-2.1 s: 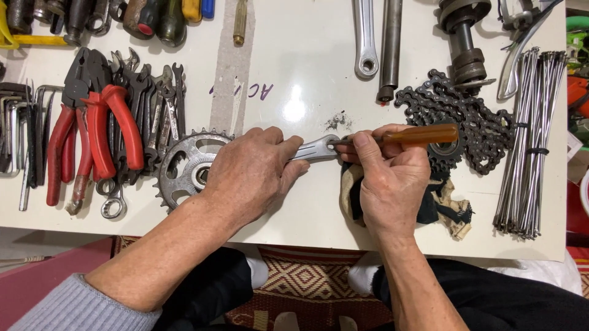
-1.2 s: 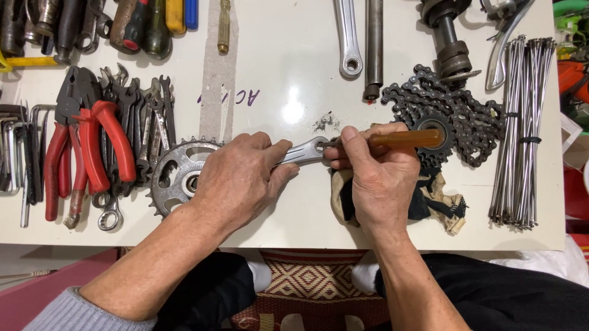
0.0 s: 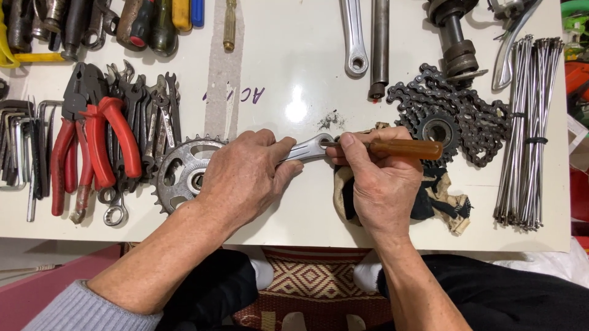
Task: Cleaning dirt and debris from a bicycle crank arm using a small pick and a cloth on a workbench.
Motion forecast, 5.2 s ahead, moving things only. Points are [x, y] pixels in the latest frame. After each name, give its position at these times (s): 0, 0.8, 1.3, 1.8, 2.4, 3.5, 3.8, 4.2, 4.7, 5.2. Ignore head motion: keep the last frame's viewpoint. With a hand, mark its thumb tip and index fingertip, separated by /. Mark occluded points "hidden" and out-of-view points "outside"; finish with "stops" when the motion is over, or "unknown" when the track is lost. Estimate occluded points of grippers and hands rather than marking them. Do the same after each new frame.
silver crank arm with chainring: [194, 175] [195, 174] [195, 174] [195, 174] [195, 175] [193, 175] [193, 176] [194, 176] [195, 171] [219, 127]
amber-handled pick: [384, 146] [383, 149] [383, 149] [382, 150] [382, 149] [383, 147] [383, 144] [385, 130] [390, 140] [400, 164]
right hand: [347, 136]/[362, 143] [348, 135]/[359, 143] [348, 134]/[360, 146] [350, 134]/[361, 142] [347, 134]/[358, 144] [350, 134]/[356, 140] [347, 134]/[356, 140] [347, 125]/[355, 134] [353, 136]/[361, 139] [356, 156]/[364, 154]

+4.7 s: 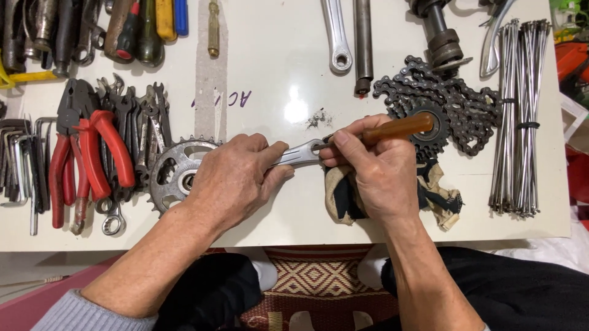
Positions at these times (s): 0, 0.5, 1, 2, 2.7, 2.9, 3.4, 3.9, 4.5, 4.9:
silver crank arm with chainring: [186, 177] [207, 132] [217, 111] stops
amber-handled pick: [375, 134] [386, 158] [382, 175] [385, 162] [384, 154] [383, 153] [379, 153] [379, 153] [381, 154] [381, 166]
left hand: [288, 170]/[279, 158] [295, 164]/[282, 149] [288, 154]/[292, 139] [292, 156]/[299, 140] [291, 153]/[297, 142] stops
right hand: [337, 133]/[346, 135] [342, 152]/[350, 150] [340, 166]/[346, 160] [347, 154]/[355, 157] [346, 148]/[355, 155] [345, 148]/[354, 155] [338, 151]/[345, 157] [340, 149]/[351, 154] [340, 152]/[348, 155] [341, 161]/[350, 160]

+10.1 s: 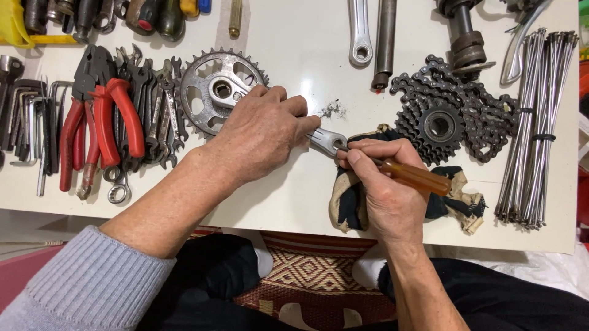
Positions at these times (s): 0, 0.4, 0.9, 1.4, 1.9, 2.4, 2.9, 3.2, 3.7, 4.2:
silver crank arm with chainring: [234, 95] [233, 95] [221, 113] [219, 140] [218, 146] [217, 149] stops
left hand: [308, 136]/[312, 125] [309, 142]/[315, 124] [304, 146]/[310, 124] [305, 150]/[303, 133] [306, 152]/[298, 140] [308, 156]/[300, 141] stops
right hand: [354, 151]/[361, 155] [352, 154]/[357, 153] [363, 156]/[368, 157] [360, 154]/[366, 153] [354, 155]/[359, 157] [361, 150]/[366, 155] [362, 150]/[365, 153] [359, 149]/[365, 150] [351, 146]/[357, 143] [350, 148]/[356, 150]

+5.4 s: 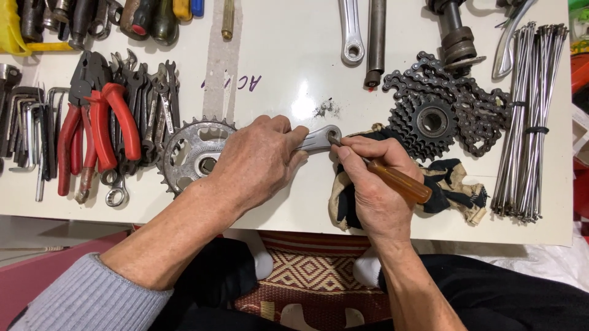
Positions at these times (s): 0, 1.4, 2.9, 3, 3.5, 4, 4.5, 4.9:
silver crank arm with chainring: [210, 156] [214, 159] [214, 160] [215, 160] [214, 159] [215, 159] [218, 143] [218, 141]
amber-handled pick: [380, 169] [382, 163] [388, 161] [389, 161] [389, 160] [392, 158] [398, 164] [396, 163]
right hand: [341, 147]/[350, 150] [348, 137]/[352, 140] [349, 146]/[358, 147] [350, 145]/[359, 148] [349, 144]/[355, 144] [351, 145]/[362, 149] [357, 148]/[369, 152] [356, 147]/[368, 151]

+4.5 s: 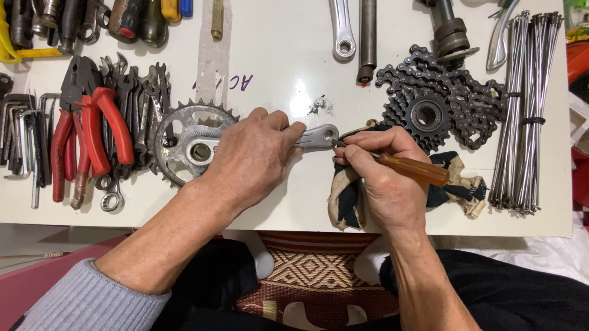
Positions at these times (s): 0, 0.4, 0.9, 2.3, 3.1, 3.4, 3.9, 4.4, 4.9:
amber-handled pick: [389, 161] [387, 161] [385, 160] [382, 160] [383, 156] [378, 161] stops
right hand: [348, 146]/[359, 150] [347, 145]/[358, 149] [346, 146]/[356, 150] [342, 144]/[352, 148] [342, 137]/[350, 141] [338, 140]/[344, 145] [331, 141]/[343, 143] [332, 137]/[342, 136] [341, 137]/[349, 139]

